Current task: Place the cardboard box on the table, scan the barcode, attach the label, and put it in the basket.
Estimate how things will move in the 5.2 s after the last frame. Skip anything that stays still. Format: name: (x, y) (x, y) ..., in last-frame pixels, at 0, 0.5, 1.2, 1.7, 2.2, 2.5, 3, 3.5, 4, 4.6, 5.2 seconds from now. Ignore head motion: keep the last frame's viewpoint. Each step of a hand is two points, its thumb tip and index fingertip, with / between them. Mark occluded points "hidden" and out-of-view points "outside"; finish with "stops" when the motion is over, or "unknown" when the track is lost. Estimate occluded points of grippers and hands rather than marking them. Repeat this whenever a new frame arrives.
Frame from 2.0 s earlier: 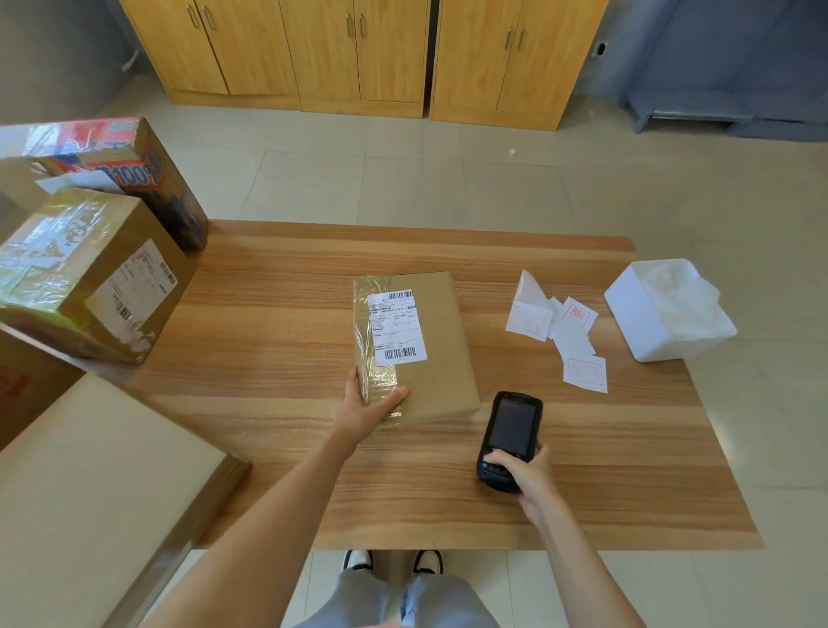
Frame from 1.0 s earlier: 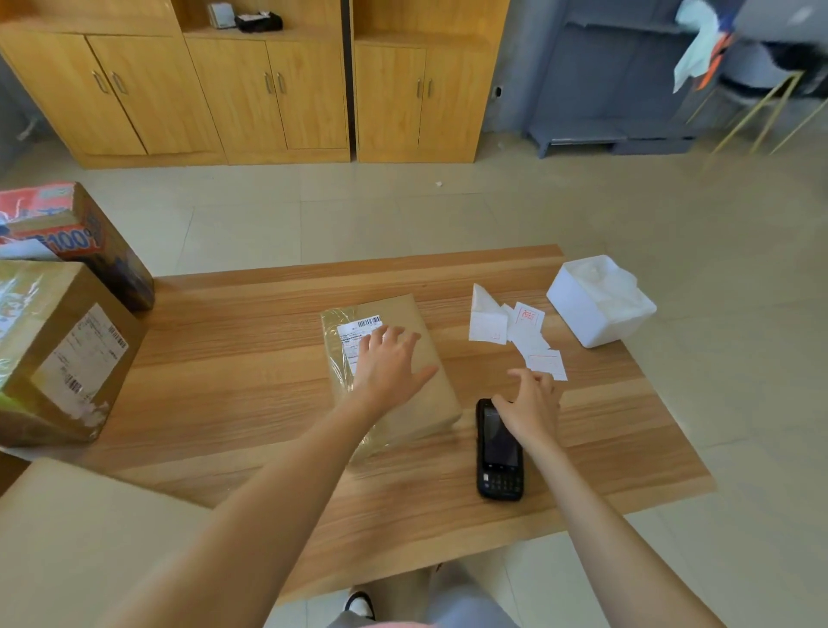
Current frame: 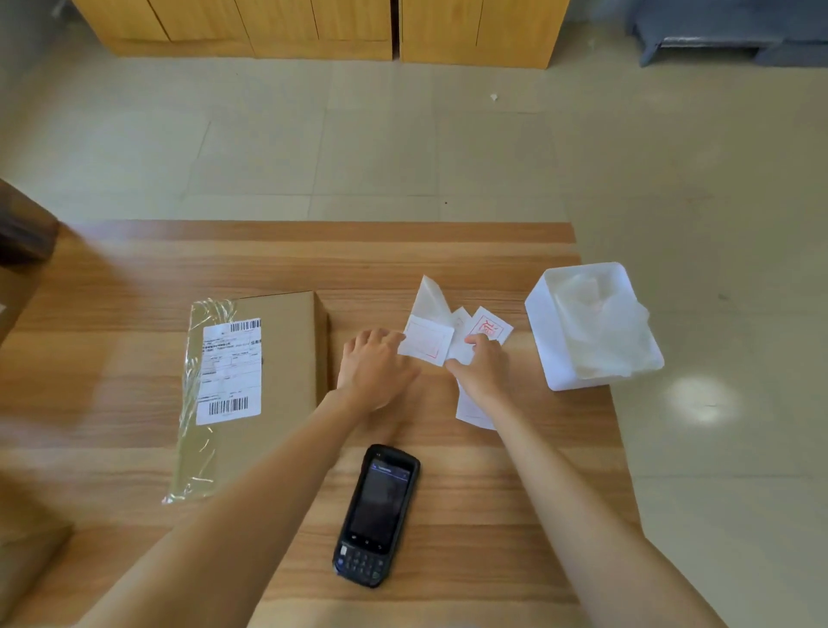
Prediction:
white label with red frame: (426, 341) (422, 341) (429, 294) (432, 292) (394, 290) (391, 293) (404, 307) (389, 303) (398, 312) (376, 256) (387, 265)
left hand: (416, 360)/(401, 330) (415, 354)/(398, 329) (433, 293)/(435, 258) (414, 283)/(438, 237) (379, 241)/(395, 221) (385, 224)/(396, 231) (390, 206)/(388, 220) (390, 205)/(400, 164) (397, 221)/(402, 196) (364, 150)/(364, 157) (360, 170)/(361, 178)
right hand: (450, 357)/(467, 338) (436, 341)/(451, 333) (441, 290)/(430, 276) (430, 257)/(426, 258) (404, 238)/(403, 248) (403, 235)/(403, 251) (462, 220)/(397, 213) (423, 252)/(394, 217) (414, 229)/(400, 220) (396, 167)/(378, 162) (416, 198)/(403, 195)

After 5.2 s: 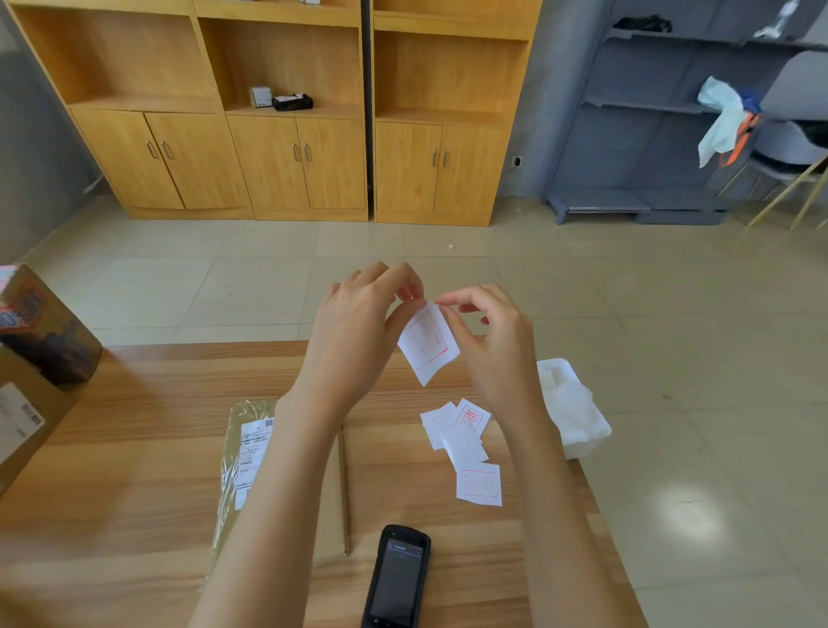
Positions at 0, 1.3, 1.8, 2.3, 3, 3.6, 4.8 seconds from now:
white label with red frame: (428, 342) (414, 266) (416, 266) (403, 278) (401, 307) (481, 352) (404, 394)
translucent label backing paper: hidden (437, 325) (443, 328) (445, 333) (487, 333) (562, 366) (556, 392)
left hand: (421, 295)/(417, 299) (370, 260)/(367, 271) (363, 256)/(366, 262) (354, 256)/(356, 264) (366, 280)/(371, 276) (464, 327)/(482, 322) (390, 365)/(387, 341)
right hand: (441, 308)/(434, 307) (473, 313)/(468, 311) (475, 319)/(471, 314) (484, 322)/(477, 319) (525, 346)/(521, 345) (588, 386)/(583, 387) (417, 379)/(415, 378)

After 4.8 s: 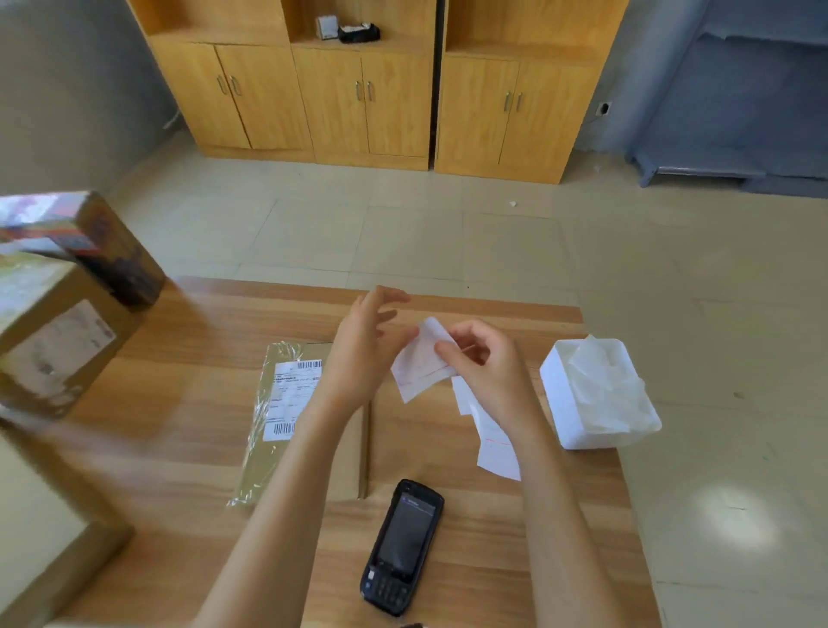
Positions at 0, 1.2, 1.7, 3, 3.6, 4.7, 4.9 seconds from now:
white label with red frame: (423, 359) (323, 454) (321, 456) (324, 451) (322, 456) (328, 458) (326, 449)
left hand: (411, 326)/(410, 301) (289, 462)/(286, 446) (289, 461)/(287, 442) (308, 465)/(315, 426) (294, 468)/(299, 447) (280, 433)/(264, 430) (276, 423)/(259, 422)
right hand: (438, 345)/(436, 344) (348, 454)/(355, 434) (346, 454)/(348, 443) (320, 463)/(333, 434) (331, 466)/(350, 436) (315, 444)/(347, 430) (312, 433)/(343, 418)

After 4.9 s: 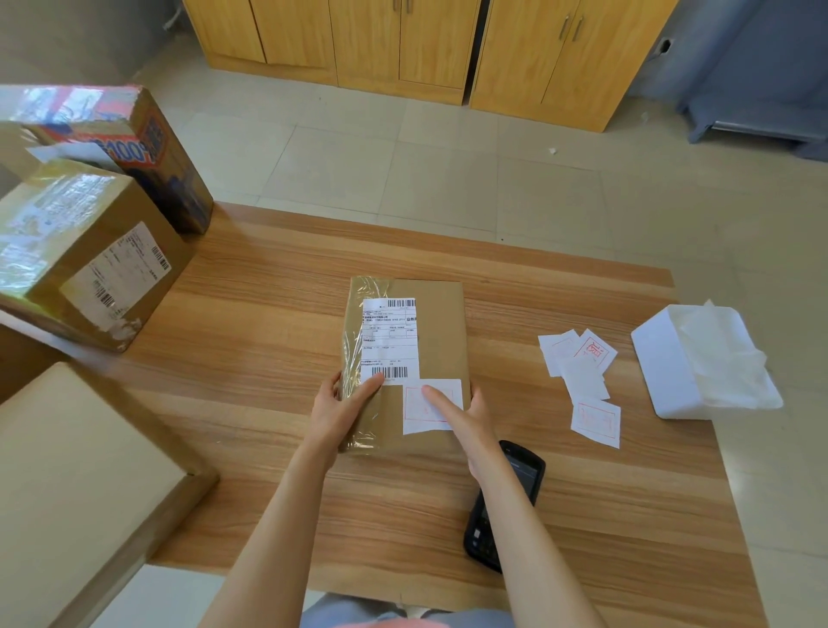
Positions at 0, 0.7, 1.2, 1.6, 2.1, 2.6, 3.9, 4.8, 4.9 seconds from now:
small taped cardboard box: (405, 363) (351, 323) (238, 434) outside hidden hidden hidden outside outside
white label with red frame: (432, 405) (409, 368) (338, 463) outside hidden hidden hidden outside outside
left hand: (383, 374)/(351, 370) (318, 352)/(260, 344) (202, 504)/(149, 494) outside unknown
right hand: (422, 388)/(446, 374) (392, 358)/(421, 308) (311, 474)/(319, 380) outside/(115, 478) unknown

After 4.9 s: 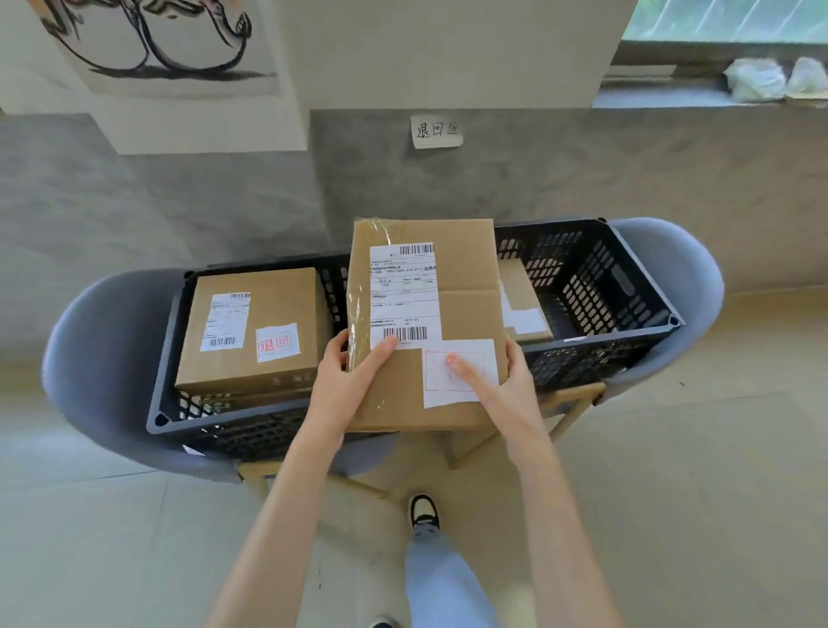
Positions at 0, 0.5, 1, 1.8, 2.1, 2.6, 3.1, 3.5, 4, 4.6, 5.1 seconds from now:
small taped cardboard box: (424, 324) (379, 286) (361, 285) (369, 318) (371, 328) (374, 335) (373, 321) (370, 326) (370, 326) (370, 326) hidden
white label with red frame: (459, 372) (406, 316) (382, 313) (388, 343) (389, 351) (391, 361) (389, 345) (388, 350) (388, 350) (388, 350) hidden
left hand: (395, 337)/(358, 324) (360, 291)/(339, 298) (336, 289)/(314, 293) (361, 329)/(333, 327) (365, 336)/(333, 339) (367, 348)/(333, 345) (368, 329)/(348, 324) (373, 298)/(354, 282) (387, 260)/(373, 231) (622, 395)/(644, 347) unknown
right hand: (446, 359)/(488, 326) (398, 305)/(430, 286) (375, 303)/(402, 294) (380, 337)/(405, 321) (381, 344)/(406, 331) (384, 351)/(411, 342) (382, 330)/(404, 318) (397, 295)/(411, 271) (449, 267)/(461, 227) (720, 529)/(809, 498) unknown

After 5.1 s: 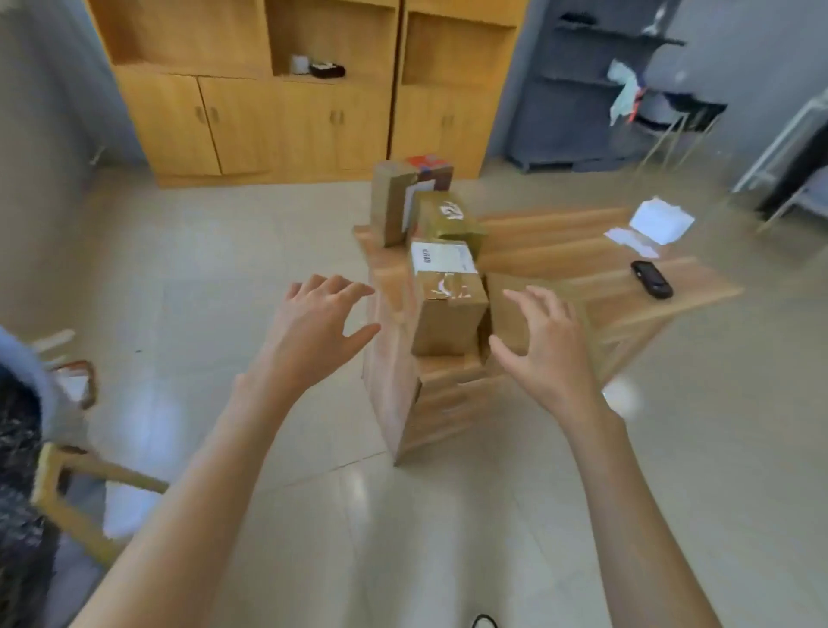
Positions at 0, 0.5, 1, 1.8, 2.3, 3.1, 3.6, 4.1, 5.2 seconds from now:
large flat cardboard box: (524, 317) (524, 317) (524, 317) (524, 317) (524, 317) (537, 332) (584, 239) (601, 222) (580, 258)
left hand: (379, 321)/(369, 286) (598, 292)/(587, 265) (665, 256)/(653, 232) (661, 195)/(652, 179) (570, 233)/(550, 224) (535, 292)/(485, 285) (584, 228)/(540, 208) (605, 205)/(554, 212) (590, 263)/(553, 250)
right hand: (493, 336)/(505, 290) (700, 329)/(708, 293) (744, 288)/(747, 260) (717, 207)/(718, 186) (613, 227)/(601, 210) (566, 298)/(569, 301) (609, 233)/(616, 217) (644, 187)/(623, 203) (619, 261)/(612, 251)

